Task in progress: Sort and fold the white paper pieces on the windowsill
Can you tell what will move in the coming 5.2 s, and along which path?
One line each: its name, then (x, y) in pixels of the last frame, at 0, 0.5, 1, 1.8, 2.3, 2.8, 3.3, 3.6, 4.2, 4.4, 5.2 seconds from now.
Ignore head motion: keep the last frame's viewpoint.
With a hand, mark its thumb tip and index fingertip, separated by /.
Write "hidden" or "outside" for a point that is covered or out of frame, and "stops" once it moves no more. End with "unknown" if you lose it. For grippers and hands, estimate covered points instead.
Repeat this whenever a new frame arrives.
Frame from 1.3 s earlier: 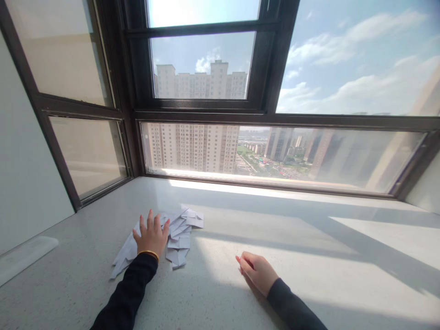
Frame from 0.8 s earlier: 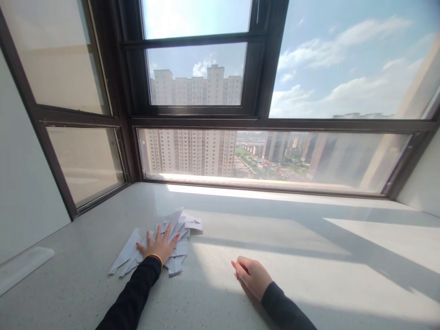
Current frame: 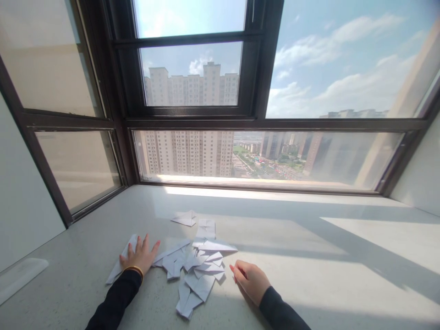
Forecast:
folded white paper boat: hidden hidden hidden hidden (231, 261) (236, 244) (225, 264) (200, 243) (171, 236) (172, 235) (186, 233)
folded white paper boat: (122, 260) (151, 260) (186, 259) stops
left hand: (156, 243)/(148, 235) (199, 230)/(193, 217) (212, 248)/(206, 230) (213, 259)/(214, 256) (212, 259)/(212, 273) (211, 259)/(211, 274) (221, 270)/(223, 283) (200, 244)/(207, 266) (180, 234)/(192, 232) (182, 235)/(194, 234) (193, 239)/(197, 245)
right hand: (234, 266)/(238, 282) (233, 267)/(236, 283) (237, 263)/(240, 279) (240, 265)/(234, 251) (237, 270)/(238, 254) (248, 253)/(243, 253) (235, 267)/(226, 266) (241, 257)/(243, 239) (235, 262)/(232, 247) (231, 266)/(229, 250) (242, 276)/(226, 257)

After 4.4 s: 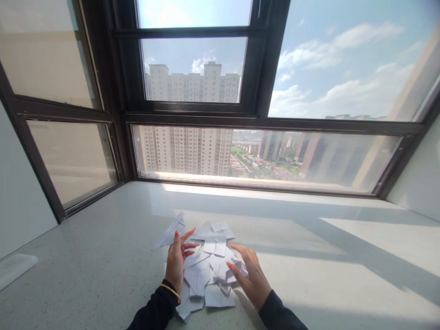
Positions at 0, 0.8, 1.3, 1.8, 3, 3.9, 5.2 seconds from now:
folded white paper boat: (170, 232) (185, 231) (185, 231) (200, 243) hidden (203, 239) (221, 252)
folded white paper boat: hidden hidden (225, 243) hidden (221, 262) (243, 257) (229, 253)
folded white paper shirt: (188, 305) (188, 305) (188, 305) (188, 305) (220, 307) (224, 310) (224, 310)
left hand: (181, 232)/(193, 231) (193, 237)/(196, 244) (191, 236)/(194, 244) (198, 252)/(201, 245) unknown
right hand: (232, 265)/(230, 249) (242, 276)/(226, 257) (245, 261)/(236, 255) (242, 273)/(226, 260) (227, 283)/(225, 288) (258, 259)/(252, 258) (237, 256)/(240, 259)

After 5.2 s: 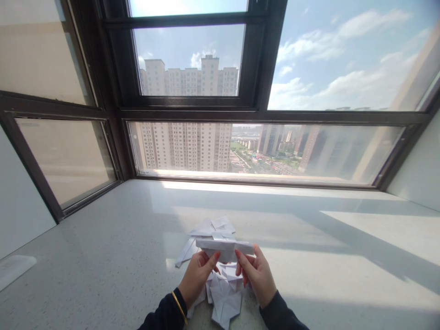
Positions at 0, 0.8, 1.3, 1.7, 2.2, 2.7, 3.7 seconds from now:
folded white paper boat: (221, 247) (224, 253) (225, 247) (224, 247) (242, 240) (231, 255) (228, 254)
folded white paper boat: (230, 248) (226, 254) (227, 249) (226, 249) (244, 241) (231, 255) (228, 254)
folded white paper boat: (187, 251) (187, 251) (192, 247) (192, 247) (208, 237) (227, 259) (225, 257)
left hand: (221, 254)/(222, 267) (221, 258)/(226, 260) (200, 254)/(197, 242) (193, 254)/(189, 241) (203, 247)/(206, 240) (215, 260)/(222, 246) (221, 260)/(225, 257)
right hand: (238, 252)/(240, 254) (239, 254)/(239, 258) (242, 251)/(242, 253) (242, 251)/(242, 254) (251, 245)/(255, 258) (236, 255)/(237, 262) (235, 255)/(230, 259)

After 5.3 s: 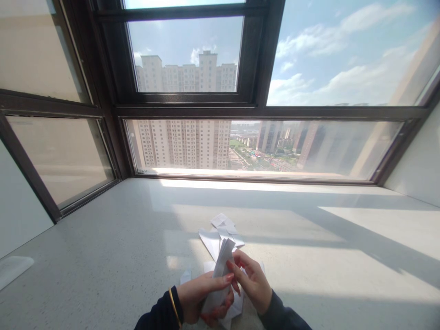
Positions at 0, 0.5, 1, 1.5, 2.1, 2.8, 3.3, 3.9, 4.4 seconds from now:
folded white paper boat: (220, 273) (220, 271) (230, 283) (231, 285) (224, 293) (234, 264) (256, 226) (261, 226) (271, 222)
folded white paper boat: (220, 273) (220, 271) (230, 283) (231, 285) (224, 293) (234, 264) (256, 226) (261, 226) (271, 222)
folded white paper boat: (220, 273) (220, 271) (230, 283) (231, 285) (224, 293) (234, 264) (256, 226) (261, 226) (271, 222)
right hand: (229, 263)/(227, 271) (233, 258)/(226, 253) (249, 244)/(226, 256) (243, 245)/(227, 264) (233, 260)/(227, 267) (239, 251)/(237, 257) (263, 224)/(264, 231) (267, 224)/(271, 226) (276, 221)/(278, 224)

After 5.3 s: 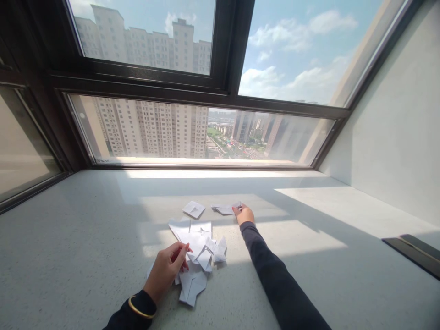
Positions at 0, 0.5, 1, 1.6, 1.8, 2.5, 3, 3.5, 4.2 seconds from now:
folded white paper square: (201, 229) (201, 229) (201, 229) (201, 229) (201, 231) (203, 219) (180, 243) (178, 244) (175, 248)
folded white paper square: (194, 210) (194, 210) (194, 210) (194, 210) (194, 210) (194, 210) (194, 210) (195, 208) (190, 234)
left hand: (191, 249)/(192, 258) (191, 248)/(192, 257) (178, 234)/(183, 240) (176, 233)/(182, 239) (182, 236)/(186, 246) (176, 232)/(185, 238) (181, 235)/(185, 243) (176, 232)/(180, 245) (181, 240)/(181, 231)
right hand: (234, 207)/(237, 206) (238, 205)/(247, 200) (204, 237)/(202, 228) (207, 237)/(208, 223) (206, 235)/(206, 224) (217, 233)/(214, 218) (205, 233)/(196, 229) (201, 214)/(202, 219) (209, 243)/(203, 239)

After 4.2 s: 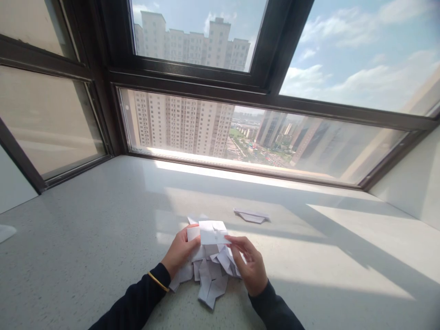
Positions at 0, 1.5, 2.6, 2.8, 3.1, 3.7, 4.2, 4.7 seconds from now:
folded white paper square: (198, 243) (206, 244) (193, 228) stops
folded white paper square: (214, 233) (206, 242) (192, 228) stops
folded white paper square: hidden hidden hidden hidden hidden (212, 253) (218, 256) (222, 249)
white paper airplane: hidden hidden (219, 253) (219, 253) (223, 261) (223, 282) (214, 291) (214, 291)
left hand: (204, 237)/(203, 227) (207, 238)/(207, 231) (197, 227)/(199, 226) stops
right hand: (233, 247)/(227, 241) (224, 247)/(222, 240) (215, 265)/(211, 250) (229, 268)/(218, 256) (241, 257)/(230, 250) (234, 264)/(223, 262) (212, 264)/(217, 250) (233, 241)/(236, 245)

